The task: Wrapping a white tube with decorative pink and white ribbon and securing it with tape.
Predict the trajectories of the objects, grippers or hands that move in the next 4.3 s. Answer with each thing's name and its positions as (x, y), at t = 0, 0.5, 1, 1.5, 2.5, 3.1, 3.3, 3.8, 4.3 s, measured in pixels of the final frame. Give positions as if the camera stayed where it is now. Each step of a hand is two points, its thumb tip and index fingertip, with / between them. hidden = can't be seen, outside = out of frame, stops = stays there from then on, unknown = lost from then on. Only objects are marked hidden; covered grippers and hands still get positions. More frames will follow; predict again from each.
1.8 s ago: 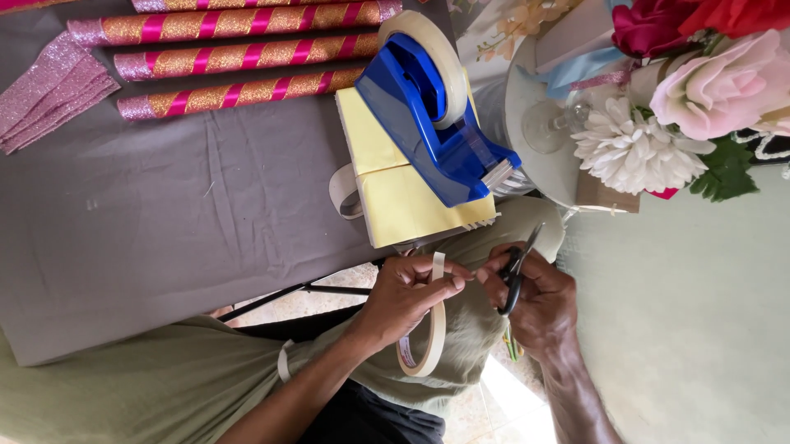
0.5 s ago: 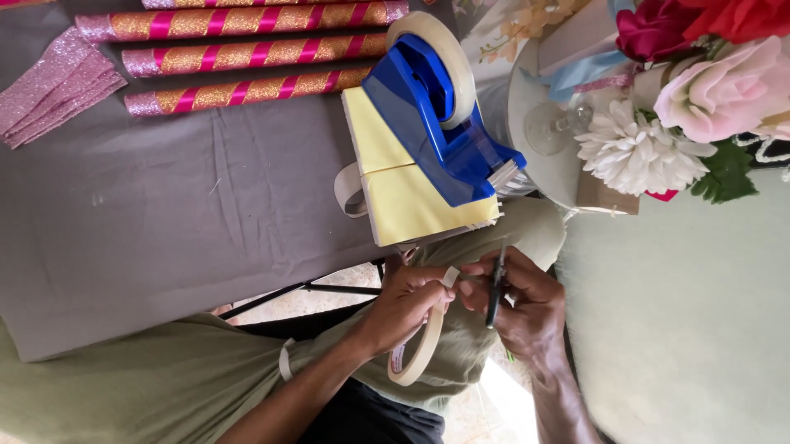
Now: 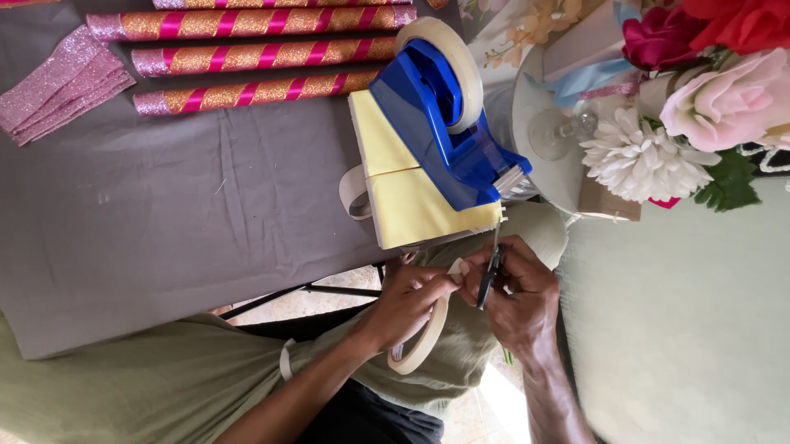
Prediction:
cream tape roll: (421, 323) (432, 305) (434, 302) (437, 302) (434, 300) (433, 301) (433, 302) (427, 302) (433, 299)
black-handled scissors: (491, 263) (523, 276) (508, 266) (506, 262) (524, 273) (518, 268) (517, 266) (528, 270) (495, 248)
left hand: (456, 283)/(443, 312) (465, 255)/(467, 286) (470, 253)/(466, 279) (466, 256)/(461, 281) (463, 245)/(473, 286) (463, 246)/(472, 288) (461, 249)/(475, 288) (454, 253)/(463, 290) (466, 243)/(467, 277)
right hand: (469, 267)/(473, 267) (480, 265)/(489, 251) (471, 263)/(471, 239) (470, 260)/(471, 235) (520, 294)/(553, 307) (516, 288)/(551, 300) (516, 285)/(551, 299) (536, 305)/(554, 305) (476, 284)/(465, 254)

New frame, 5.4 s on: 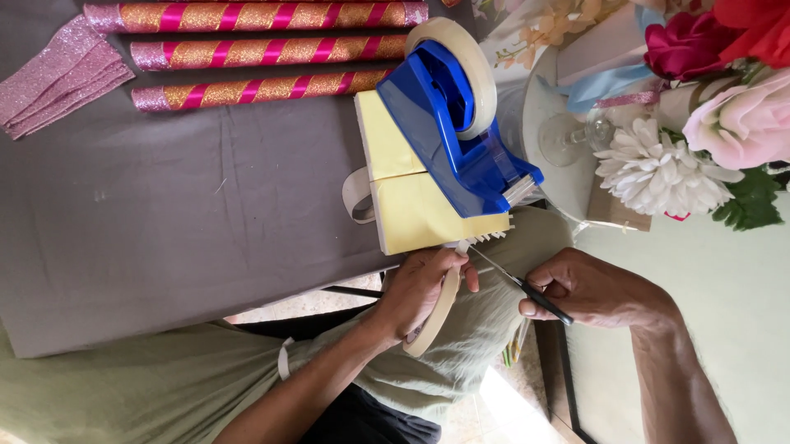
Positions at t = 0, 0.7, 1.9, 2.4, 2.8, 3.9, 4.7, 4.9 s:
black-handled scissors: (522, 285) (514, 281) (512, 271) (477, 257) (507, 266) (503, 283) (515, 285) (510, 279)
right hand: (517, 314)/(562, 319) (508, 304)/(548, 315) (497, 315)/(477, 261) (463, 294)/(473, 275) (494, 301)/(505, 297) (501, 302)/(520, 318) (519, 323)/(539, 327) (513, 313)/(526, 318)

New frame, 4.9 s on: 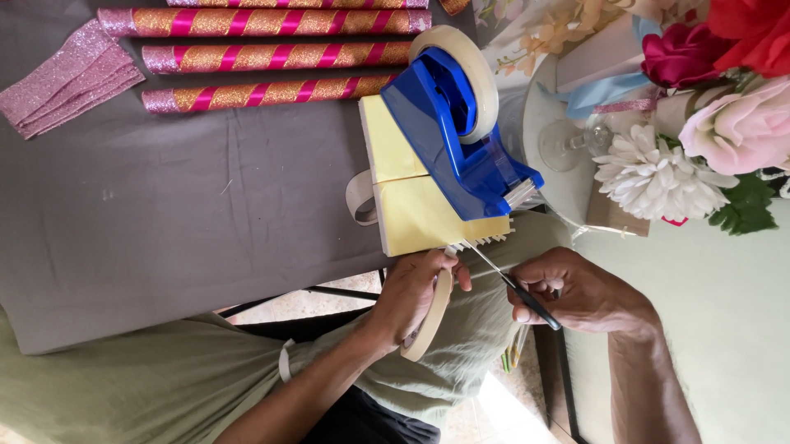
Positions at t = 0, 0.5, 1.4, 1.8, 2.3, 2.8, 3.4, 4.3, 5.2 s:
cream tape roll: (427, 311) (429, 311) (427, 318) (422, 317) (421, 315) (421, 315) (421, 317) (356, 378) (252, 434)
black-handled scissors: (510, 281) (507, 267) (473, 261) (501, 263) (509, 296) (500, 292) (499, 292) (492, 328) (404, 215)
left hand: (447, 260)/(464, 295) (450, 255)/(466, 280) (452, 258)/(450, 291) (453, 259)/(461, 296) (448, 267)/(460, 303) (450, 262)/(464, 295) (450, 263)/(464, 295) (390, 327)/(399, 371) (268, 369)/(300, 400)
right hand: (512, 314)/(525, 319) (495, 307)/(474, 272) (461, 294)/(477, 287) (484, 294)/(473, 279) (515, 332)/(530, 338) (496, 307)/(516, 324) (494, 308)/(517, 322) (482, 362)/(531, 365) (398, 244)/(443, 264)

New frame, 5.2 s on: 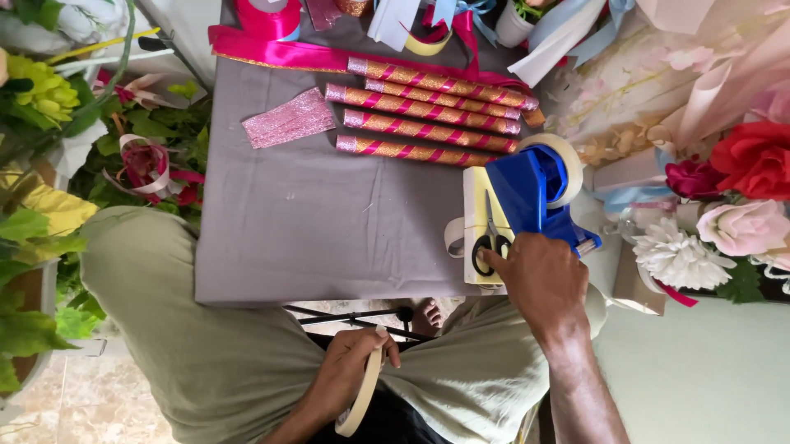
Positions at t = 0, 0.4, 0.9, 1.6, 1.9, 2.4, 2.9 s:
cream tape roll: (360, 387) (353, 362) (353, 349) (355, 352) (358, 352) (355, 350) (272, 290)
left hand: (381, 335)/(396, 369) (361, 312)/(387, 333) (347, 303)/(374, 318) (351, 322)/(371, 289) (353, 331)/(375, 303) (369, 351)/(365, 293) (324, 299)/(265, 232)
right hand: (485, 255)/(515, 274) (438, 311)/(441, 290) (352, 397)/(358, 386) (356, 407)/(362, 393) (360, 407)/(361, 391) (361, 405)/(363, 388) (365, 387)/(368, 355)

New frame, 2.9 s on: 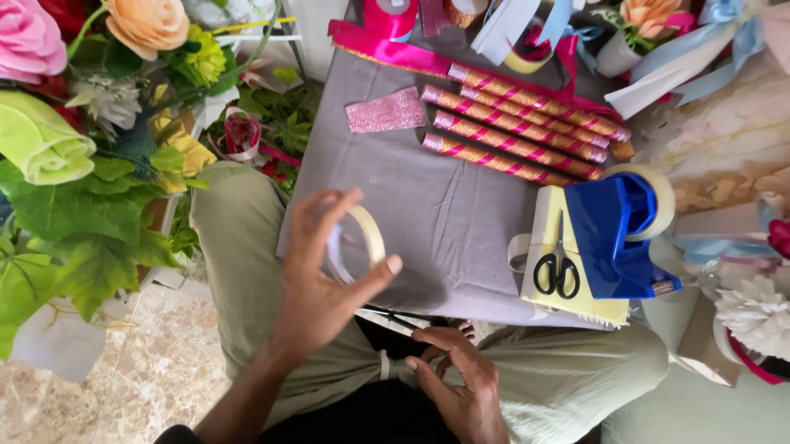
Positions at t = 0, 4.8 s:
cream tape roll: (354, 247) (319, 168)
left hand: (397, 267)/(359, 194) (339, 352)/(371, 387)
right hand: (409, 367)/(418, 337) outside

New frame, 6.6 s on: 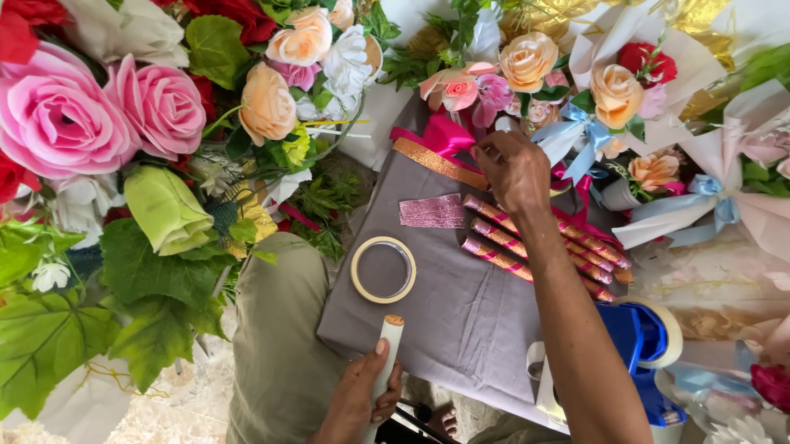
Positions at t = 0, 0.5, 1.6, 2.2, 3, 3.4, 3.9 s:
white tube: (381, 376) (375, 375) (388, 264) (413, 219) (410, 217) (408, 220) (444, 350)
bright pink satin ribbon strip: (459, 139) (495, 119) (557, 160) (567, 163) (680, 151) (776, 206) outside
left hand: (379, 346)/(389, 385) (376, 340)/(388, 378) (417, 146)/(447, 187) (462, 130)/(455, 166) (451, 135)/(453, 162) (451, 136)/(454, 159) (528, 233)/(526, 290)
right hand: (475, 153)/(482, 149) (504, 129)/(510, 127) (579, 155)/(577, 162) (599, 155)/(599, 164) (767, 128)/(772, 146) outside outside

